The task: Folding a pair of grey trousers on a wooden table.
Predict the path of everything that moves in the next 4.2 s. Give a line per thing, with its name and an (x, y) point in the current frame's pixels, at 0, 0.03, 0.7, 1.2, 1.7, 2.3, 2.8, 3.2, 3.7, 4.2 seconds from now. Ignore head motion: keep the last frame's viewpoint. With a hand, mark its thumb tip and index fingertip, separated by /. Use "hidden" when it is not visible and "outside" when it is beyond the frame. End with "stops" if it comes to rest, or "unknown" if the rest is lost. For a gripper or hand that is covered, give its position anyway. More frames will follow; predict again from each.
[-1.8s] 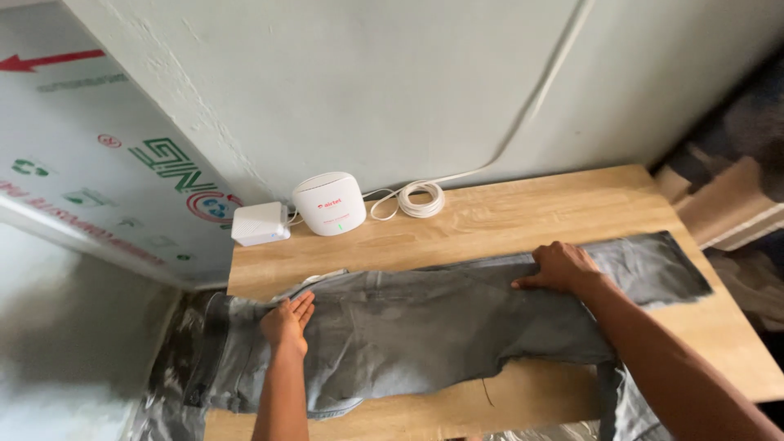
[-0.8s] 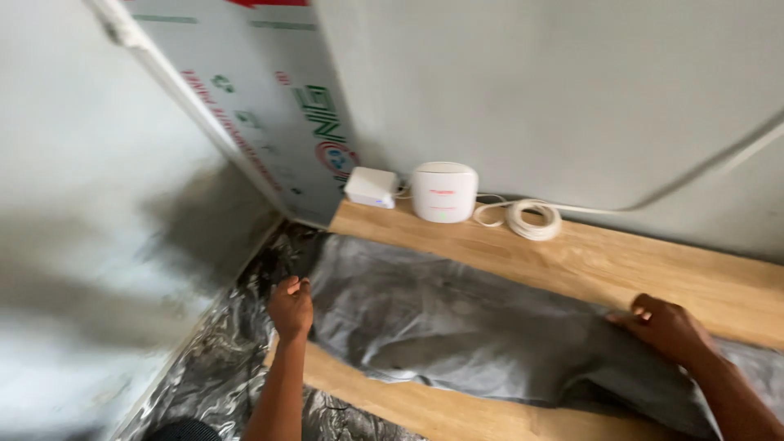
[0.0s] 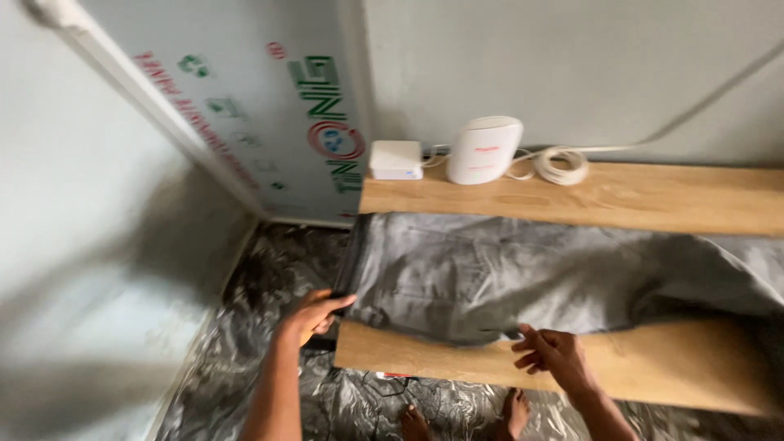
grey trousers: (576, 276) (580, 279) (586, 294) (586, 286) (586, 278) (556, 281) (553, 278) (552, 268) (544, 265) (544, 260)
left hand: (352, 300)/(347, 304) (352, 301)/(345, 305) (351, 294)/(338, 303) (348, 291)/(349, 292) (339, 265)/(329, 271) (375, 242)/(361, 222) (362, 253)/(358, 257) (360, 245)/(338, 240) (366, 280)/(357, 270) (371, 276)/(363, 270)
right hand: (530, 326)/(522, 342) (533, 330)/(525, 341) (514, 340)/(520, 348) (521, 363)/(524, 363) (568, 290)/(564, 309) (573, 255)/(576, 239) (601, 262)/(610, 246) (551, 226)/(574, 225) (536, 228)/(555, 223) (405, 261)/(412, 238)

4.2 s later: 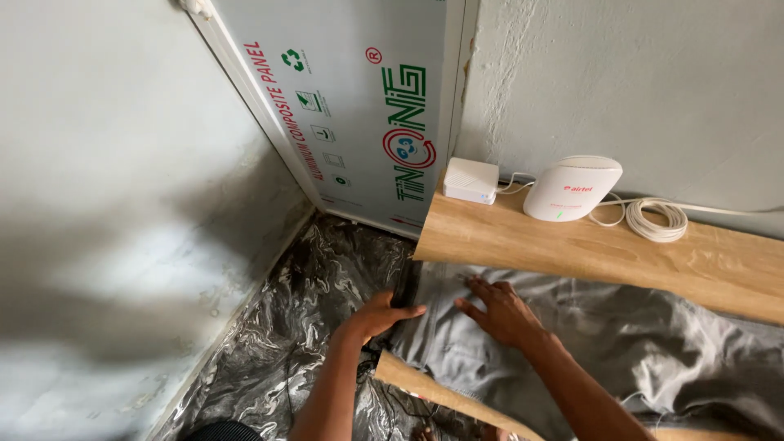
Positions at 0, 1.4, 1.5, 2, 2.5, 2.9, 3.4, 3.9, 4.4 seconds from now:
grey trousers: (625, 345) (629, 348) (629, 349) (629, 344) (632, 348) (636, 355) (652, 354) (654, 344) (646, 336)
left hand: (421, 313)/(410, 300) (424, 344)/(401, 349) (422, 343)/(407, 340) (449, 306)/(431, 268) (449, 317)/(433, 277) (444, 311)/(429, 271) (459, 300)/(444, 259) (469, 285)/(454, 245) (454, 283)/(448, 252)
right hand: (459, 304)/(469, 279) (456, 315)/(472, 276) (456, 314)/(473, 276) (456, 316)/(470, 284) (459, 326)/(475, 290) (447, 337)/(466, 303) (518, 347)/(539, 310) (513, 319)/(541, 293) (458, 319)/(472, 285)

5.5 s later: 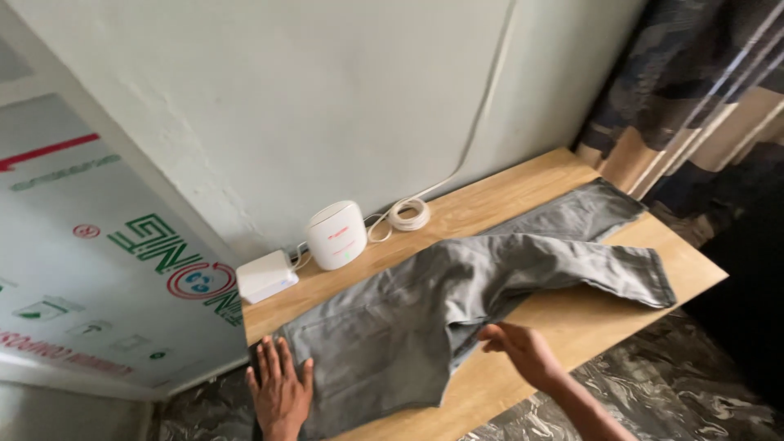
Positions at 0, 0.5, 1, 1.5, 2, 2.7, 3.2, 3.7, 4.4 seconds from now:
grey trousers: (453, 292) (451, 278) (452, 277) (462, 287) (469, 281) (462, 279) (465, 275) (487, 270) (494, 263)
left hand: (308, 361)/(278, 341) (434, 300)/(422, 295) (592, 301)/(586, 305) (568, 273)/(568, 282) (513, 295)/(515, 303) (473, 312)/(478, 317) (483, 308)/(489, 316) (482, 284)/(451, 275) (439, 274)/(417, 258)
right hand: (492, 333)/(482, 338) (639, 296)/(631, 297) (650, 268)/(650, 270) (644, 222)/(648, 226) (630, 187)/(628, 175) (603, 201)/(603, 197) (612, 191)/(607, 191) (556, 240)/(547, 211) (447, 282)/(430, 255)

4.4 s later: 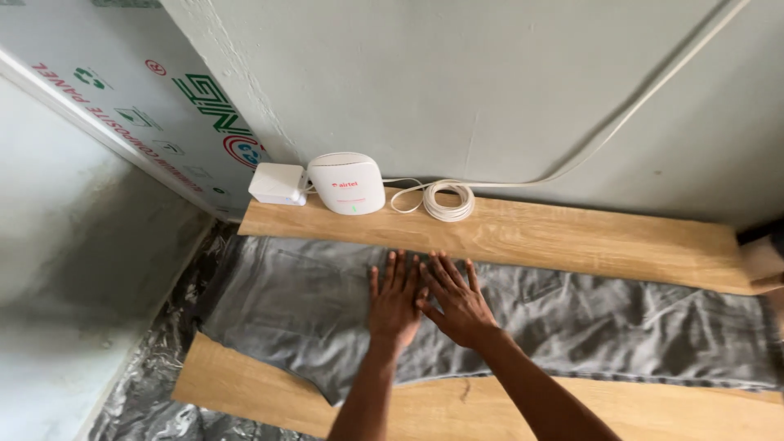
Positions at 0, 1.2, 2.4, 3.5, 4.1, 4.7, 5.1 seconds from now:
grey trousers: (490, 318) (446, 312) (490, 305) (474, 313) (492, 311) (488, 319) (481, 313)
left hand: (425, 289)/(414, 258) (480, 332)/(471, 296) (666, 356)/(651, 307) (660, 356)/(638, 303) (661, 356)/(641, 305) (710, 357)/(672, 304) (713, 360)/(681, 304)
right hand: (421, 304)/(425, 265) (479, 319)/(494, 285) (650, 329)/(675, 284) (721, 315)/(713, 311) (679, 338)/(697, 297) (683, 341)/(708, 298) (687, 337)/(693, 298)

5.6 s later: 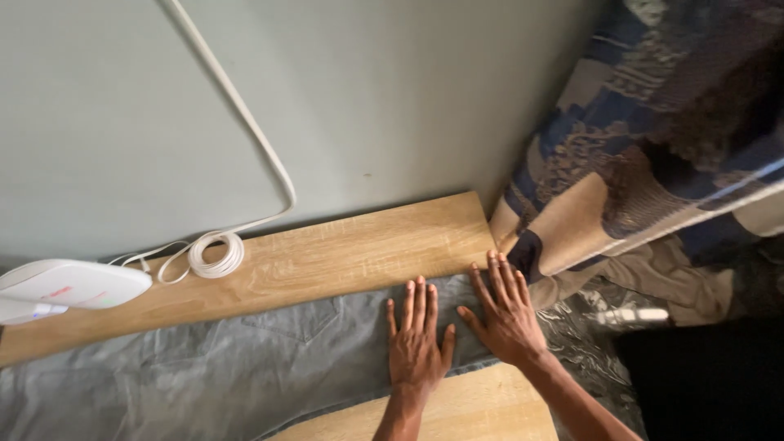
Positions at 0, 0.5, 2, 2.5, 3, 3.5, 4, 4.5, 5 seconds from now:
grey trousers: (227, 374) (245, 376) (280, 358) (284, 357) (291, 352) (245, 373) (263, 364) (251, 373) (247, 365)
left hand: (453, 325)/(428, 285) (458, 335)/(432, 290) (227, 408)/(194, 367) (232, 407)/(205, 368) (226, 392)/(195, 355) (214, 358)/(197, 321) (220, 360)/(199, 323) (219, 361)/(196, 322) (290, 389)/(270, 344)
right hand: (462, 308)/(475, 263) (459, 315)/(475, 263) (353, 332)/(361, 289) (198, 358)/(207, 311) (224, 343)/(238, 299) (235, 350)/(242, 306) (351, 313)/(374, 280) (300, 373)/(314, 327) (302, 377)/(317, 333)

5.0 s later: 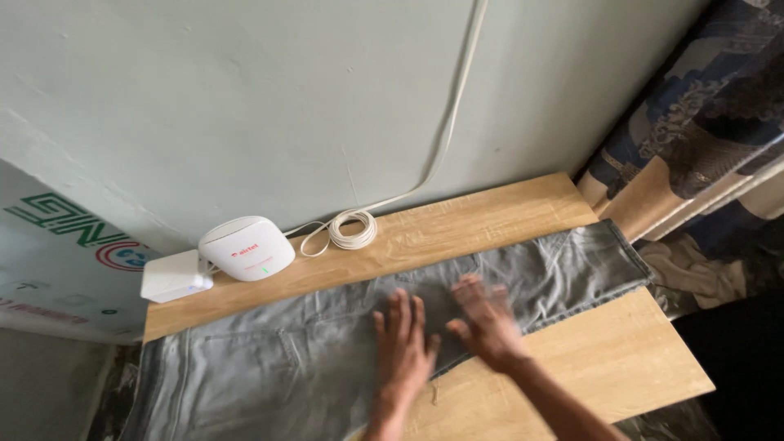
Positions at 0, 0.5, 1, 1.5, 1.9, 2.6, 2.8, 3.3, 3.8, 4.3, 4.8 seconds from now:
grey trousers: (386, 328) (366, 333) (393, 336) (400, 331) (398, 324) (392, 326) (411, 327) (413, 342) (409, 344) (399, 337) (457, 336)
left hand: (437, 340)/(413, 301) (430, 340)/(411, 307) (536, 293)/(501, 266) (524, 304)/(498, 272) (491, 339)/(467, 312) (356, 389)/(314, 364) (369, 398)/(328, 372) (252, 368)/(218, 355) (250, 374)/(205, 361) (255, 367)/(211, 352) (257, 379)/(215, 359)
right hand: (451, 325)/(457, 287) (503, 311)/(502, 271) (521, 277)/(517, 247) (561, 261)/(570, 223) (572, 259)/(576, 221) (436, 351)/(434, 312) (444, 354)/(441, 314) (408, 348)/(412, 311) (257, 369)/(247, 326) (235, 356)/(228, 315) (371, 314)/(380, 277)

